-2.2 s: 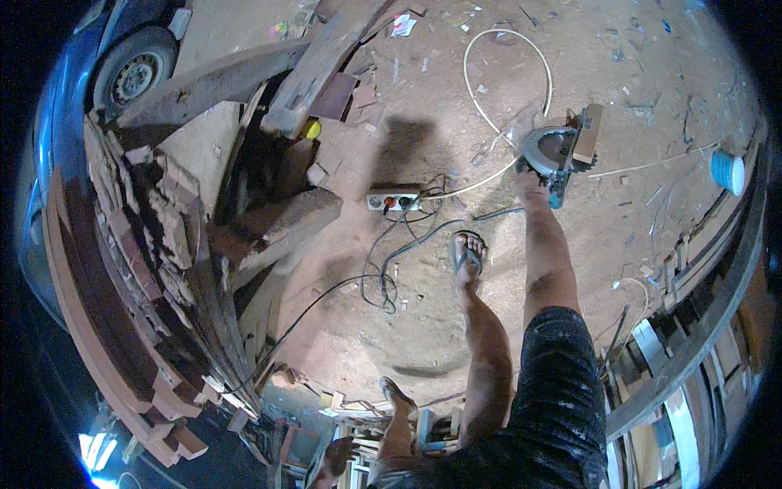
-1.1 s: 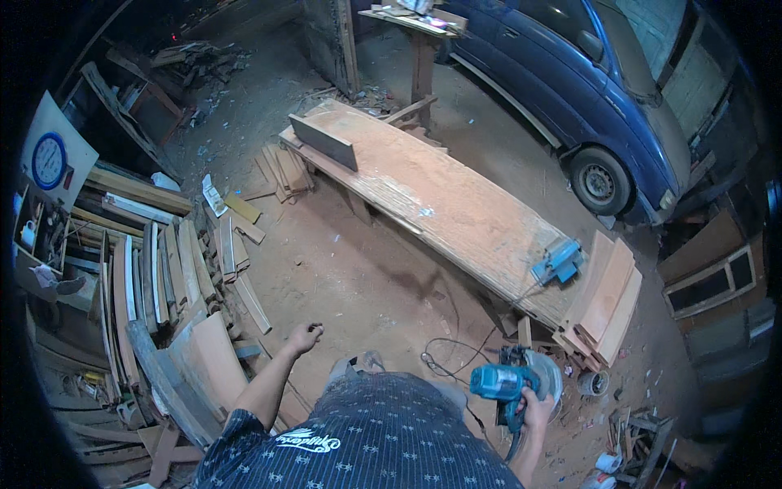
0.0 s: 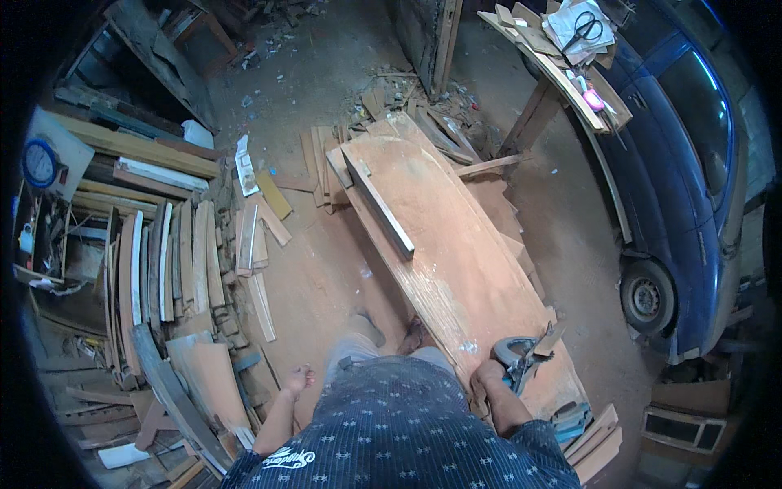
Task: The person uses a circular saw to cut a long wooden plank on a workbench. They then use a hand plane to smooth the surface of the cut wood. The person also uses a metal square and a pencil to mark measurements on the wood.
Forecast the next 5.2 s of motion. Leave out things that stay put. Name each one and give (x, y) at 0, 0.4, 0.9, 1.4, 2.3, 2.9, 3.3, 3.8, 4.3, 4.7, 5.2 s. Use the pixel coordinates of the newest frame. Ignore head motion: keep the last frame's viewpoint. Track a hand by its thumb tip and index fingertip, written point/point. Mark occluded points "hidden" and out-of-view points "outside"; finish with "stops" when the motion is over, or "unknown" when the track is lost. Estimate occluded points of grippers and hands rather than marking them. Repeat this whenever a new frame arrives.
teal circular saw: (519, 362) (519, 349) (519, 349) (519, 349) (538, 351) (464, 305) (424, 299) (406, 300) (407, 291) (400, 280) (390, 271)
left hand: (307, 363)/(311, 370) (346, 257)/(348, 265) (384, 205)/(369, 205) (359, 208)/(360, 210) (302, 313)/(340, 340) (235, 297)/(272, 297) (398, 276)/(397, 259) (397, 279)/(395, 271) (392, 270)/(392, 261) (384, 262)/(384, 253) (375, 249)/(376, 239)
right hand: (480, 373)/(483, 373) (418, 270)/(437, 254) (398, 246)/(404, 245) (408, 235)/(417, 238) (508, 363)/(517, 360) (465, 329)/(473, 320) (419, 333)/(430, 325) (396, 323)/(408, 319) (398, 313)/(409, 309) (389, 302)/(403, 301) (381, 288)/(395, 285)

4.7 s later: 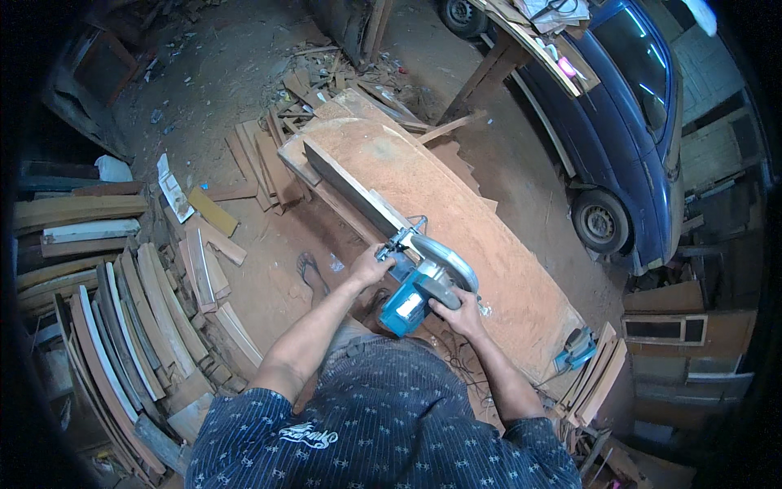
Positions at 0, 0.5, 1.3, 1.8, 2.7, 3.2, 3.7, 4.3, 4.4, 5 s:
teal circular saw: (425, 276) (414, 269) (435, 269) (441, 270) (445, 269) (448, 268) (451, 265) (511, 279) (535, 294) (591, 329)
dark weathered wooden plank: (357, 199) (357, 199) (357, 199) (357, 199) (357, 199) (357, 199) (357, 199) (357, 199) (357, 199) (437, 264)
left hand: (396, 261)/(387, 251) (383, 250)/(374, 238) (386, 250)/(379, 240) (394, 247)/(386, 241) (388, 242)/(382, 235) (388, 240)/(382, 234) (381, 235)/(379, 231) (440, 244)/(427, 227) (451, 258)/(439, 241) (492, 312)/(496, 302)
right hand: (432, 304)/(439, 297) (419, 292)/(426, 283) (427, 294)/(431, 281) (433, 298)/(438, 284) (436, 290)/(439, 276) (437, 288)/(440, 275) (430, 281)/(434, 271) (488, 304)/(494, 283) (524, 313)/(529, 294) (581, 319)/(582, 307)

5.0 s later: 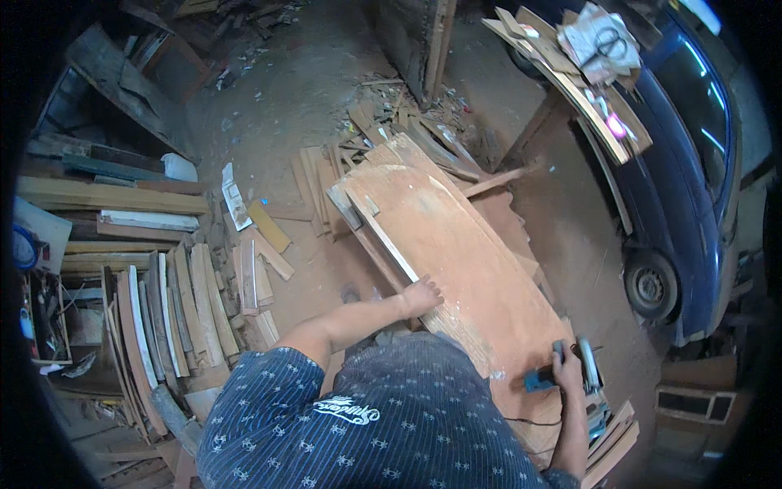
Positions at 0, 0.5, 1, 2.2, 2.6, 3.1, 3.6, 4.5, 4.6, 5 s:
teal circular saw: (567, 370) (542, 382) (554, 379) (554, 379) (550, 383) (538, 397) (453, 356) (427, 328) (426, 324) (409, 304)
dark weathered wooden plank: (391, 251) (465, 231) (432, 235) (390, 239) stops
left hand: (427, 308)/(436, 300) (428, 197)/(435, 177) (368, 178)/(367, 167) (293, 267)/(298, 278) (290, 309)/(289, 316) (402, 305)/(404, 303) (434, 318)/(428, 316) (414, 301)/(412, 298) (411, 298)/(409, 297) (395, 278)/(391, 280)
right hand: (557, 355)/(565, 341) (503, 388)/(510, 377) (466, 299)/(469, 288) (499, 345)/(501, 346) (523, 383)/(524, 383) (545, 405)/(544, 404) (450, 380)/(458, 371) (437, 354)/(446, 342) (434, 349)/(443, 339) (415, 328)/(427, 318)

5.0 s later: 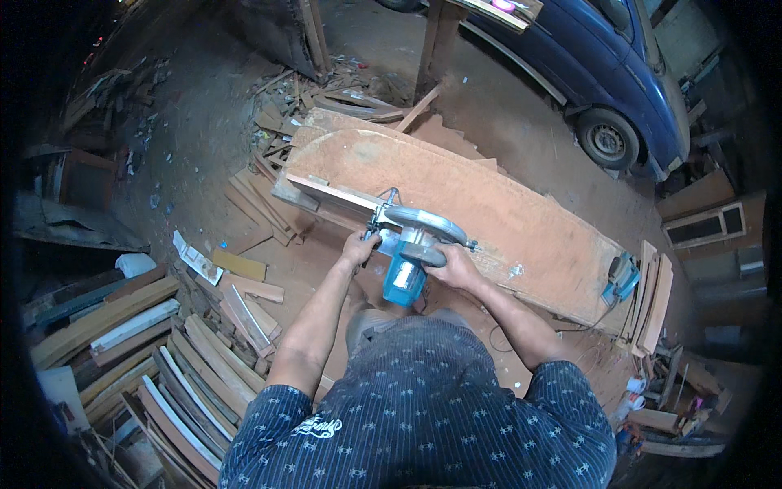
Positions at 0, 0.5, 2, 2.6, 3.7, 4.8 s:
teal circular saw: (413, 247) (374, 231) (298, 166) (588, 215) (598, 248) (598, 248)
dark weathered wooden plank: (349, 202) (349, 202) (349, 202) (350, 211) (415, 217) (397, 192)
blue electric hand planer: (621, 279) (621, 279) (621, 279) (621, 279) (626, 273) (611, 246)
left hand: (379, 237)/(375, 241) (349, 226)/(348, 229) (265, 182)/(268, 189) (353, 209)/(358, 214) (448, 236)/(433, 232) (432, 246)/(416, 222)
right hand: (426, 268)/(430, 254) (388, 255)/(390, 241) (310, 202)/(316, 182) (584, 202)/(585, 186) (634, 278)/(635, 277) (638, 241)/(637, 242)

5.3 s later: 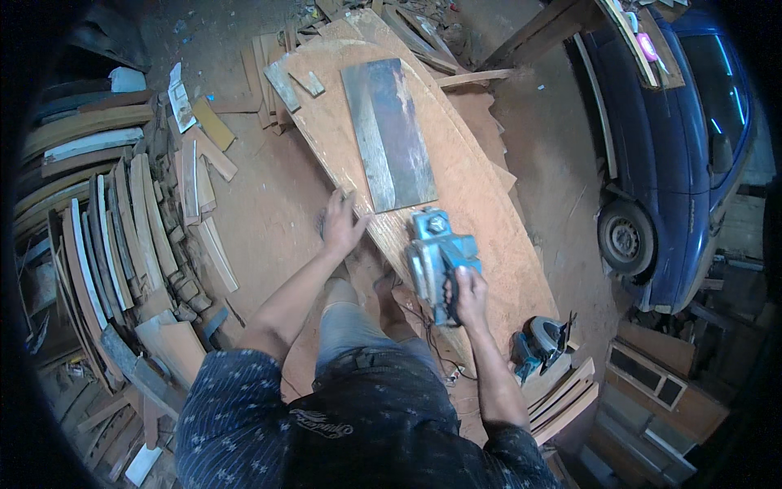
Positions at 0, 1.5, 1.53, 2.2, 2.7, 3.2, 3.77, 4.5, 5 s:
blue electric hand planer: (441, 263) (372, 106) (370, 116) (370, 150) (360, 76) (413, 210) (390, 137) (401, 145) (414, 164)
left hand: (367, 218)/(350, 191) (137, 132)/(149, 166) (112, 140)/(129, 178) unknown
right hand: (461, 268)/(451, 277) (372, 104)/(375, 120) (371, 115)/(374, 130) (373, 153)/(377, 159) (358, 58)/(367, 71) (414, 236)/(418, 231) (390, 144)/(396, 146) (408, 150)/(409, 149) (417, 179)/(420, 179)

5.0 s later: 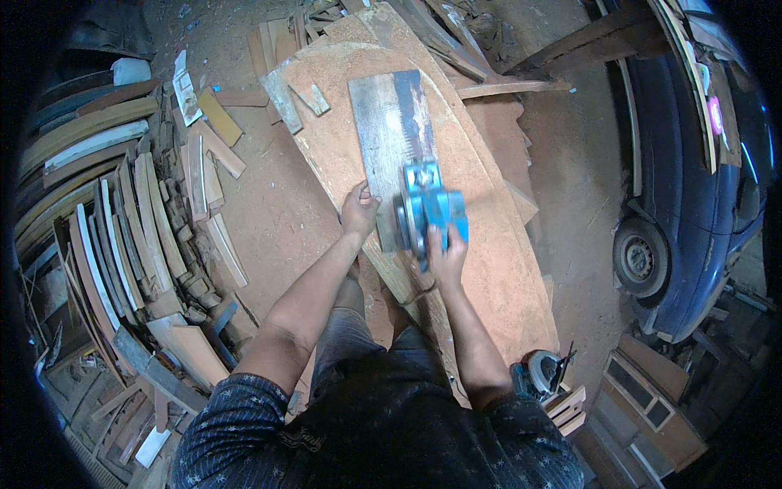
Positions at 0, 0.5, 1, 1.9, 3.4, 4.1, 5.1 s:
blue electric hand planer: (429, 210) (406, 75) (434, 198) (422, 98) (480, 297) (393, 127) (396, 241)
left hand: (378, 199)/(368, 182) (380, 201)/(367, 184) (378, 199)/(366, 183) (379, 201)/(367, 185) (374, 228)/(367, 221) (283, 297)/(276, 296) (323, 253)/(312, 245)
right hand: (431, 230)/(434, 225) (406, 50)/(415, 60) (437, 212)/(437, 207) (425, 80)/(425, 95) (482, 316)/(483, 312) (405, 117)/(407, 135) (401, 248)/(399, 250)

